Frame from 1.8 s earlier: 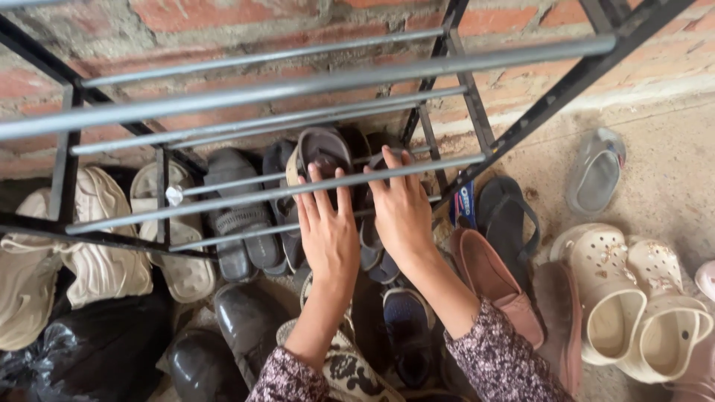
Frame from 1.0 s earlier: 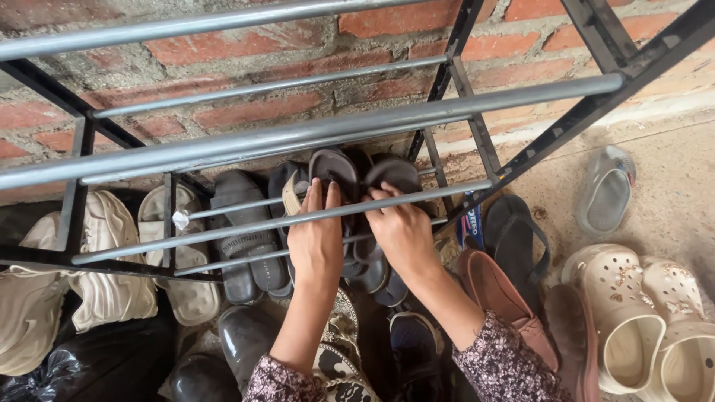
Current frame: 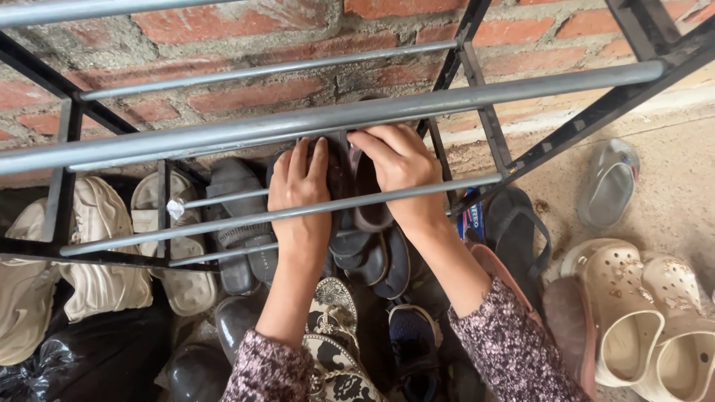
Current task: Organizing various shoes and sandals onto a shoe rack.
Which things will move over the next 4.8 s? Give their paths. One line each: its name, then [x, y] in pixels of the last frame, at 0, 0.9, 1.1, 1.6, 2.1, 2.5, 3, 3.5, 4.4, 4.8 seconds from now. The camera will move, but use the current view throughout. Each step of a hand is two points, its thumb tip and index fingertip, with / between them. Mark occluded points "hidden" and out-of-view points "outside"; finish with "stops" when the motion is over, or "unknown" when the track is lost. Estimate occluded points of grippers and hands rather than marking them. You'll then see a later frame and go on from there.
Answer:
dark brown flip-flop: [318, 179] [334, 318] [340, 356] outside outside outside stops
dark brown flip-flop: [374, 181] [388, 303] [397, 340] [399, 393] outside [404, 388] stops
dark gray flip-flop: [349, 218] [349, 218] [349, 218] [349, 218] [349, 218] [349, 218] [349, 218] [349, 218] [331, 195] [334, 207]
left hand: [315, 172]/[318, 139] [339, 332]/[339, 290] [350, 372]/[348, 329] outside/[360, 384] [376, 401]/[354, 366] [375, 354]/[348, 318] [356, 303]/[336, 275] [345, 271]/[331, 247] [345, 262]/[335, 234] [351, 279]/[344, 249]
right hand: [371, 147]/[355, 136] [389, 301]/[372, 292] [386, 344]/[377, 335] [396, 401]/[379, 394] [390, 375]/[379, 362] [380, 338]/[372, 322] [362, 295]/[357, 275] [356, 265]/[355, 242] [353, 243]/[351, 232] [358, 254]/[357, 243]

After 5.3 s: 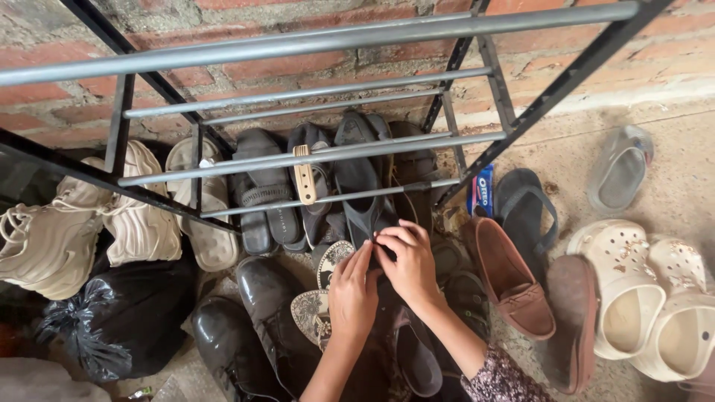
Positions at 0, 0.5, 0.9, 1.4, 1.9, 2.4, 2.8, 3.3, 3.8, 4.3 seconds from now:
dark gray flip-flop: [363, 201] [380, 234] [398, 256] [480, 267] [534, 295] [526, 300] stops
left hand: [374, 272]/[368, 242] [399, 311]/[391, 278] [423, 345]/[417, 309] [493, 366]/[494, 324] [528, 382]/[539, 345] [517, 371]/[521, 331] [509, 349]/[510, 304] [471, 333]/[452, 278] [412, 331]/[366, 282] [382, 340]/[331, 297]
right hand: [377, 246]/[379, 237] [400, 281]/[402, 272] [426, 313]/[430, 303] [499, 334]/[508, 329] [544, 356]/[554, 351] [532, 351]/[572, 335] [517, 338]/[570, 319] [478, 319]/[520, 287] [418, 317]/[431, 284] [386, 331]/[388, 298]

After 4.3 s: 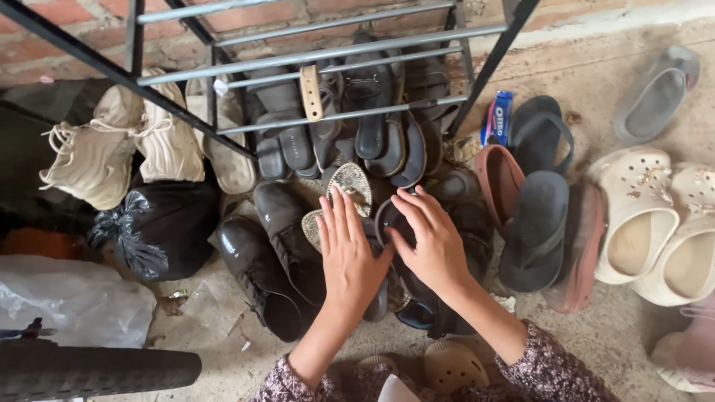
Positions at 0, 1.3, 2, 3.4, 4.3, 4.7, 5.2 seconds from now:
small gray child's sandal: [325, 112] [325, 112] [325, 100] [321, 135] [361, 179] [416, 191] [465, 216]
left hand: [389, 240]/[342, 195] [335, 150]/[318, 123] [325, 125]/[316, 101] [326, 180]/[319, 150] [363, 233]/[359, 202] [415, 246]/[415, 217] [461, 267]/[461, 237]
right hand: [392, 229]/[396, 196] [337, 140]/[332, 110] [333, 131]/[330, 95] [327, 168]/[321, 133] [368, 221]/[367, 184] [419, 237]/[426, 199] [467, 258]/[479, 224]

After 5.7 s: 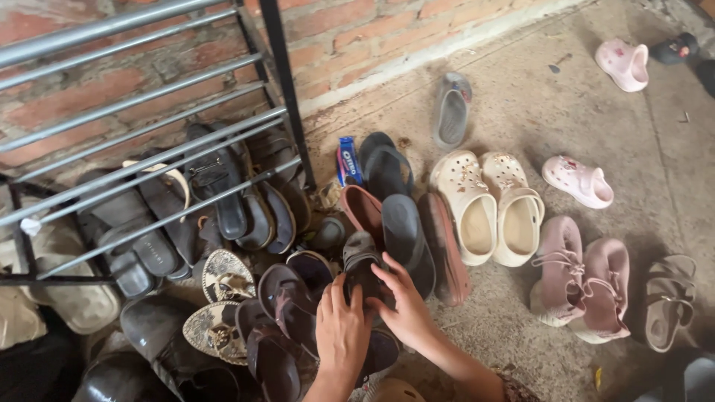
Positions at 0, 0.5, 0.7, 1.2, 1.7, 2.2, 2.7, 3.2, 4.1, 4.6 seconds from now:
black pointed mule with buckle: [218, 179] [218, 179] [218, 179] [218, 179] [218, 179] [218, 179] [218, 179] [218, 179] [212, 181] [219, 202]
left hand: [370, 311]/[355, 281] [371, 302]/[350, 264] [363, 302]/[340, 266] [316, 328]/[260, 295] [257, 354]/[193, 335] [218, 290]/[190, 273] [226, 247]/[208, 231] [224, 230]/[207, 220] [217, 220]/[209, 221] [222, 236]/[213, 232]
right hand: [373, 300]/[373, 266] [375, 298]/[370, 267] [370, 300]/[362, 267] [313, 316]/[296, 287] [260, 337]/[233, 310] [234, 290]/[217, 257] [246, 250]/[233, 219] [243, 232]/[231, 202] [234, 226]/[233, 195] [245, 231]/[251, 207]

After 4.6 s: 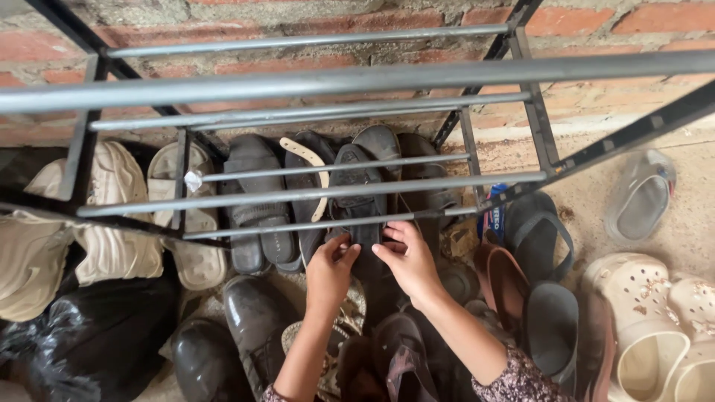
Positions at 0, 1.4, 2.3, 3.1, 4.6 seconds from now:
black pointed mule with buckle: [359, 207] [330, 335] [328, 352] [320, 355] [320, 355]
left hand: [357, 247]/[347, 237] outside outside [381, 366]/[368, 327] [387, 270]/[375, 245]
right hand: [377, 248]/[388, 225] outside/[370, 388] outside/[366, 397] [388, 358]/[388, 331] [403, 271]/[406, 243]

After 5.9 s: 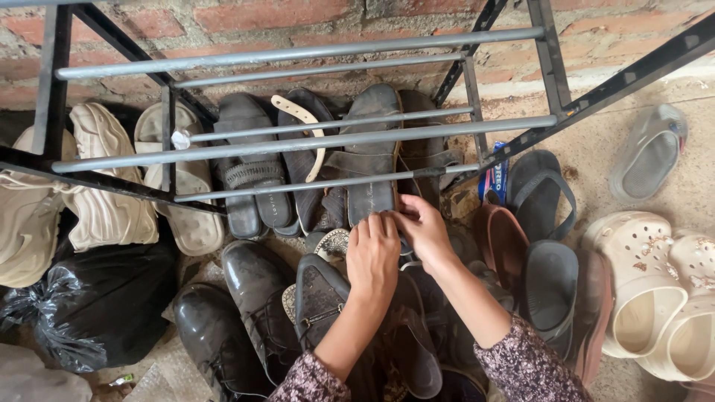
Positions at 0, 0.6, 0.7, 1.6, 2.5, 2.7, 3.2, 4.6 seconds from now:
gray wide-strap slide sandal: [370, 156] [365, 189] [363, 197] [335, 264] [326, 274] stops
left hand: [383, 237]/[381, 215] [384, 269]/[382, 243] [382, 280]/[382, 255] [375, 387]/[370, 356] [387, 352]/[374, 310] [392, 340]/[382, 296] [394, 319]/[383, 279] [396, 230]/[395, 226]
right hand: [392, 212]/[394, 199] [399, 237]/[395, 223] [399, 248]/[393, 234] [386, 336]/[378, 311] [396, 335]/[389, 301] [404, 329]/[397, 295] [404, 311]/[402, 276] [417, 224]/[414, 192]

